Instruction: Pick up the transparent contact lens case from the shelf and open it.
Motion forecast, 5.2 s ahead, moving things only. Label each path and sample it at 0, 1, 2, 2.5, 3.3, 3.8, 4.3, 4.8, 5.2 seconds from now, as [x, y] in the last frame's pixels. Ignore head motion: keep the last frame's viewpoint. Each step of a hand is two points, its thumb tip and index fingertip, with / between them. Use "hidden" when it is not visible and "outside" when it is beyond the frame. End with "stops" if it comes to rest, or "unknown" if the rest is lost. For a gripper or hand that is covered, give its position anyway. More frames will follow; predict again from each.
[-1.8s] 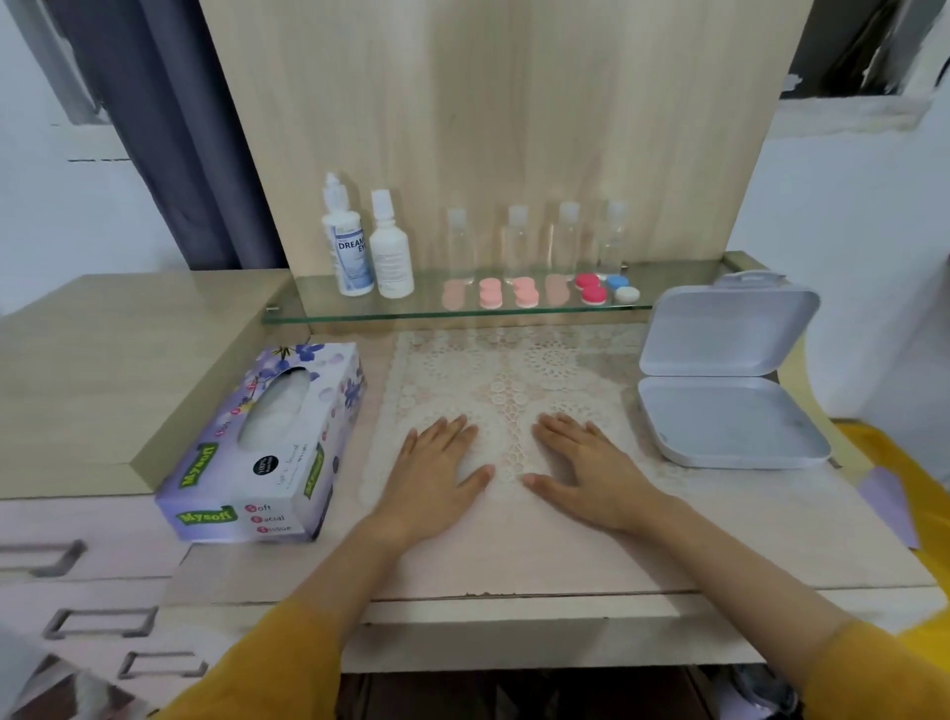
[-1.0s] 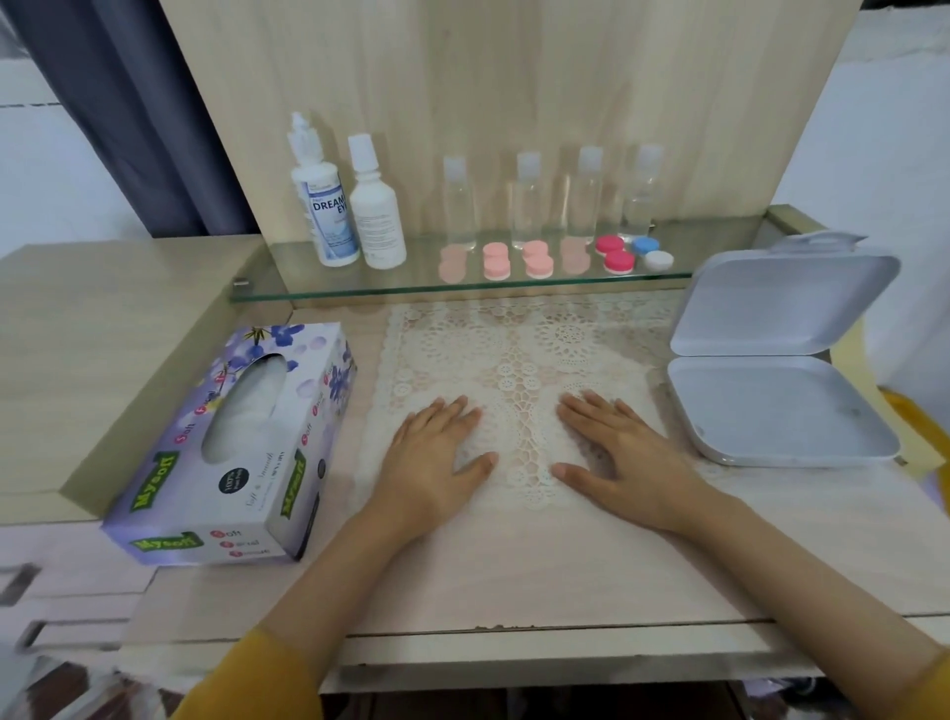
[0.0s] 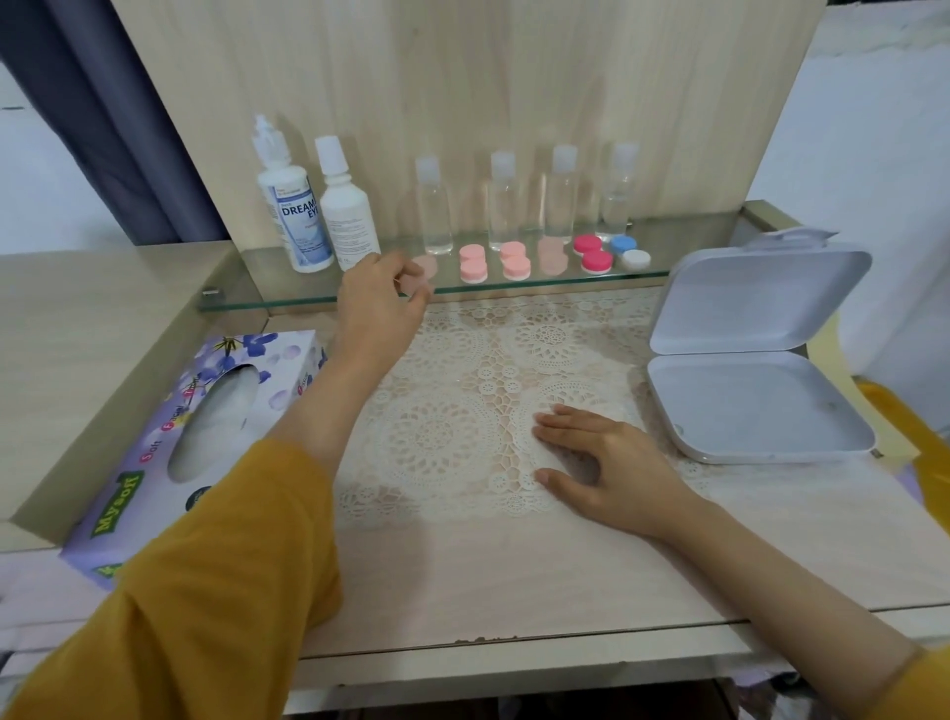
transparent contact lens case base: [422, 278] [512, 461] [510, 461] [509, 461] [508, 459] [506, 459] stops
pale pink lens case cap: [416, 281] [495, 454] [492, 457] [492, 454] [465, 450] [456, 467] stops
pale pink lens case cap: [425, 264] [529, 454] [527, 456] stops
left hand: [421, 282]/[413, 274] [503, 468]/[510, 424] [508, 472]/[510, 438] [505, 472]/[508, 429] [488, 464]/[481, 431] [514, 482]/[493, 432] [506, 470]/[500, 436] stops
right hand: [535, 470]/[529, 423] [509, 468]/[513, 439] [522, 468]/[512, 449] [520, 466]/[510, 447] [516, 470]/[511, 449] [515, 469]/[510, 448] [502, 471]/[524, 449] [519, 475]/[508, 451] [519, 475]/[498, 453]

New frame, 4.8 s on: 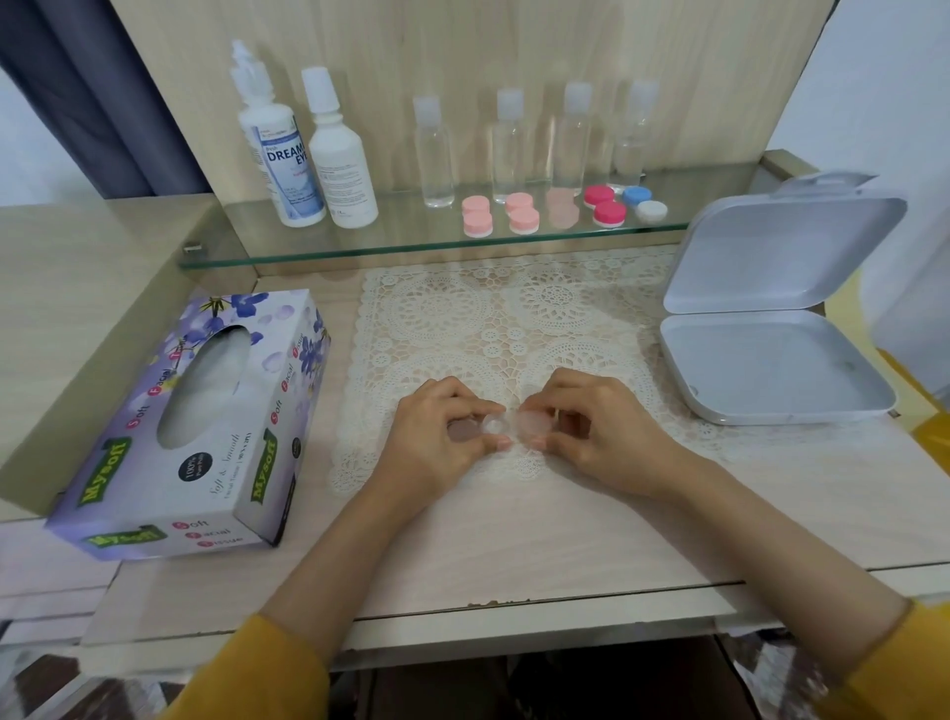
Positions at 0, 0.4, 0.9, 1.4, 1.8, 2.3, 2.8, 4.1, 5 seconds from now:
transparent contact lens case base: [511, 426] [507, 425] [506, 424] [506, 424] [508, 423] [508, 422] [511, 422] [734, 364] [761, 356]
pale pink lens case cap: [533, 423] [532, 424] [531, 419] [530, 421] [555, 406] [567, 422] stops
left hand: [514, 436]/[507, 402] [516, 435]/[511, 401] [514, 432]/[507, 400] [513, 432]/[506, 400] [511, 432]/[504, 397] [510, 430]/[502, 394] [510, 431]/[502, 397] [643, 413]/[624, 372] [649, 424]/[637, 378]
right hand: [528, 439]/[515, 414] [527, 439]/[506, 416] [524, 432]/[505, 405] [514, 432]/[523, 409] [559, 411]/[539, 378] [536, 429]/[538, 383] [515, 428]/[516, 397] [724, 373]/[739, 355] [783, 369]/[757, 339]

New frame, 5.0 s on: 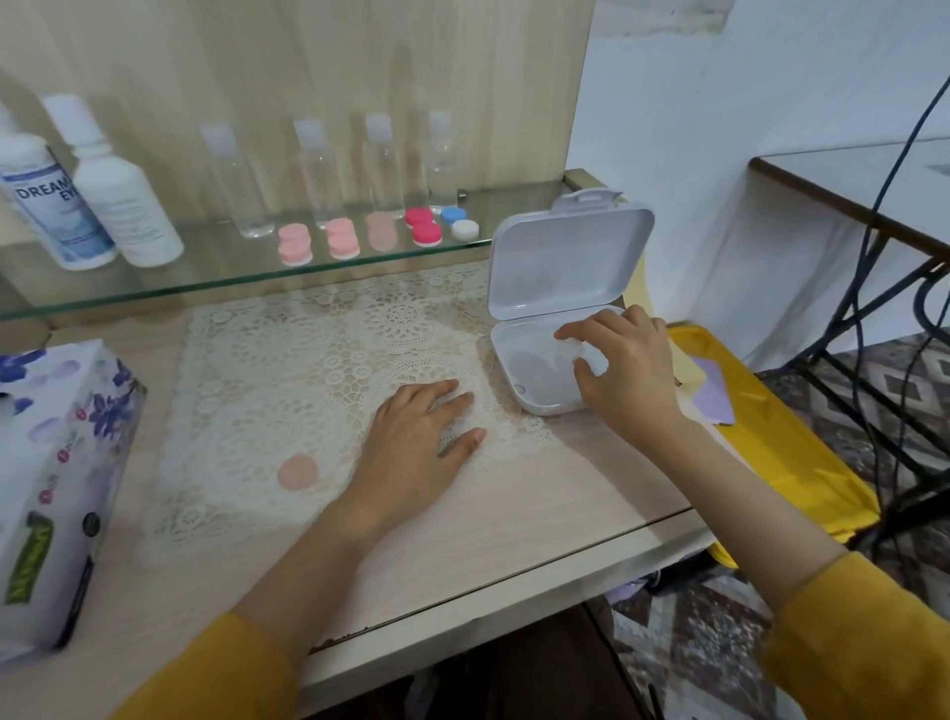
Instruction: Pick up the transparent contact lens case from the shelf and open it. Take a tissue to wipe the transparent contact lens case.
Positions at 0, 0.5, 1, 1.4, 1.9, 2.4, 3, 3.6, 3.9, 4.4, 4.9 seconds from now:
transparent contact lens case base: [567, 350] [569, 349] [408, 395] [341, 448] [322, 458] stops
white tissue: outside outside outside outside outside outside outside outside outside [271, 394] [255, 480]
left hand: [481, 427]/[475, 384] [478, 420]/[475, 381] [368, 390]/[370, 364] [269, 456]/[268, 407] [276, 442]/[268, 401] [24, 421]/[43, 407] outside/[1, 422] outside outside [211, 360]/[222, 323] [271, 389]/[289, 355]
right hand: [586, 359]/[563, 336] [583, 358]/[566, 332] [421, 399]/[426, 371] [370, 443]/[372, 412] [354, 429]/[354, 394] [212, 441]/[212, 395] [183, 467]/[179, 417] [184, 469]/[179, 415] [185, 459]/[181, 409] [311, 337]/[280, 306] [307, 424]/[264, 350]

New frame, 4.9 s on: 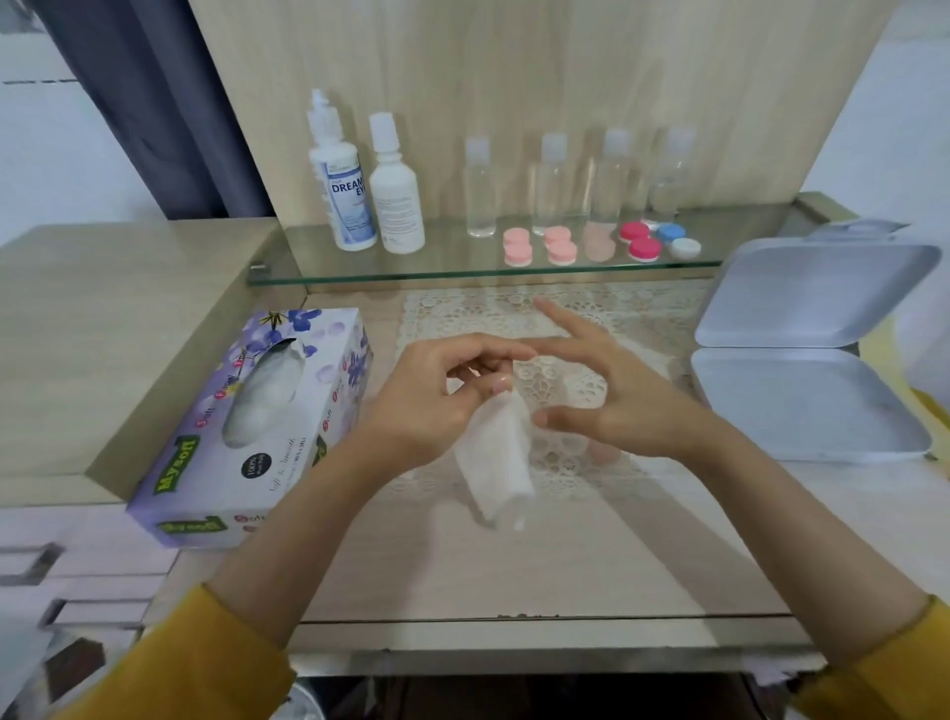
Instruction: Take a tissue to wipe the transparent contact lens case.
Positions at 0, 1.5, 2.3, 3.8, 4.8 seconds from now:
white tissue: [497, 453] [514, 463] [483, 442] [507, 446] [521, 445]
left hand: [510, 376]/[542, 349] [498, 448]/[493, 422] [488, 387]/[502, 403] [512, 409]/[511, 384] [537, 456]/[536, 445]
right hand: [527, 413]/[506, 340] [532, 405]/[534, 408] [513, 417]/[494, 413] [556, 430]/[544, 408] [561, 456]/[558, 434]

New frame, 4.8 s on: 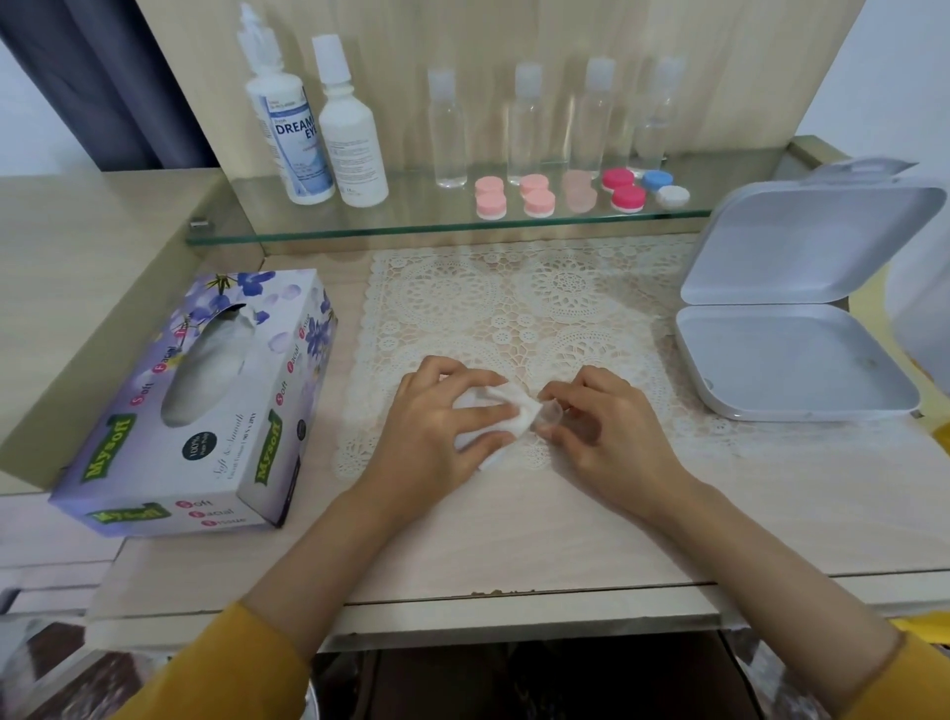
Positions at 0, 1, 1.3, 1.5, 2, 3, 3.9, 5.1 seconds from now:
transparent contact lens case base: [545, 414] [539, 412] [537, 414] [540, 411] [536, 413] hidden [498, 414] [510, 421]
white tissue: [496, 414] [498, 413] [500, 415] [503, 410] [501, 416] [504, 428] [552, 399] [551, 430]
left hand: [513, 425]/[513, 413] [510, 418]/[512, 411] [511, 421]/[508, 415] [512, 419]/[512, 411] [502, 420]/[497, 414] [507, 414]/[513, 403] [513, 432]/[515, 392] [517, 439]/[524, 400]
right hand: [539, 425]/[536, 401] [543, 423]/[535, 405] [540, 423]/[533, 406] [542, 422]/[537, 405] [536, 427]/[534, 405] [526, 426]/[514, 388] [543, 399]/[537, 408] [560, 427]/[551, 425]

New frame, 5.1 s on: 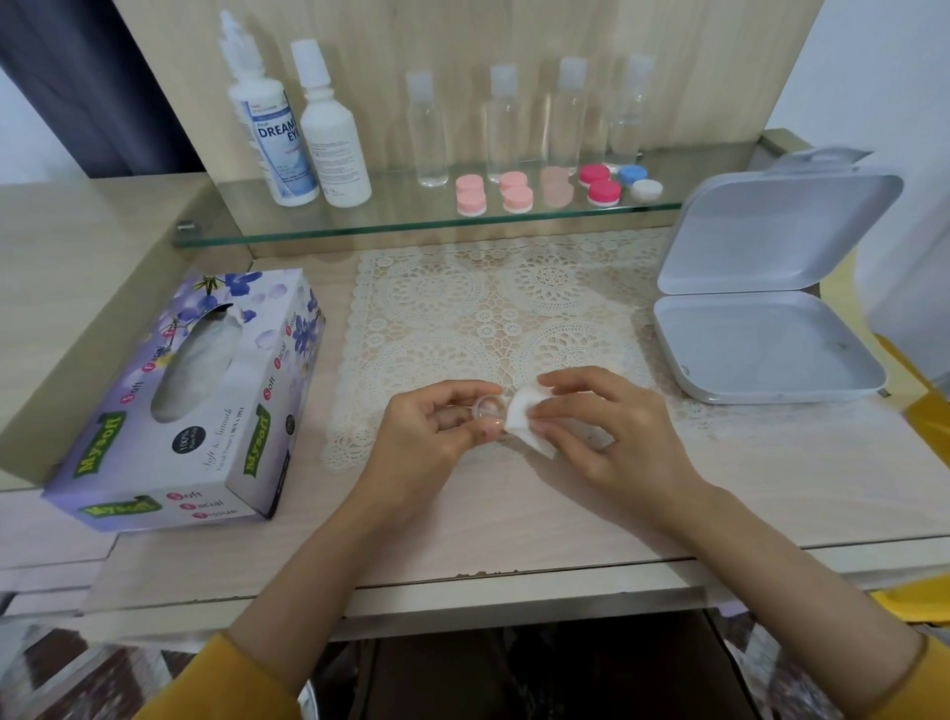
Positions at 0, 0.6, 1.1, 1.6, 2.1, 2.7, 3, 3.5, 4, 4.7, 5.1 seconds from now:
transparent contact lens case base: [491, 410] [501, 410] [502, 414] [500, 417] [500, 419] [502, 420] [498, 404] [487, 394] [510, 403] [544, 416] [540, 414]
white tissue: [531, 417] [538, 419] [535, 419] [535, 421] [538, 420] [535, 421] [565, 407] [527, 426] [508, 428] [489, 443] [485, 451]
left hand: [499, 426]/[505, 388] [504, 433]/[502, 372] [506, 434]/[504, 394] [506, 436]/[504, 400] [517, 437]/[504, 402] [517, 434]/[506, 404] [504, 413]/[482, 390] [488, 404]/[494, 380] [508, 428]/[488, 393] [502, 415]/[490, 413] [504, 412]/[514, 395]
right hand: [540, 414]/[532, 412] [538, 427]/[536, 419] [542, 430]/[532, 423] [538, 427]/[529, 430] [541, 432]/[533, 431] [547, 434]/[541, 430] [562, 399]/[563, 397] [516, 416]/[506, 415] [507, 418]/[516, 402] [544, 411]/[538, 395] [540, 412]/[531, 388]

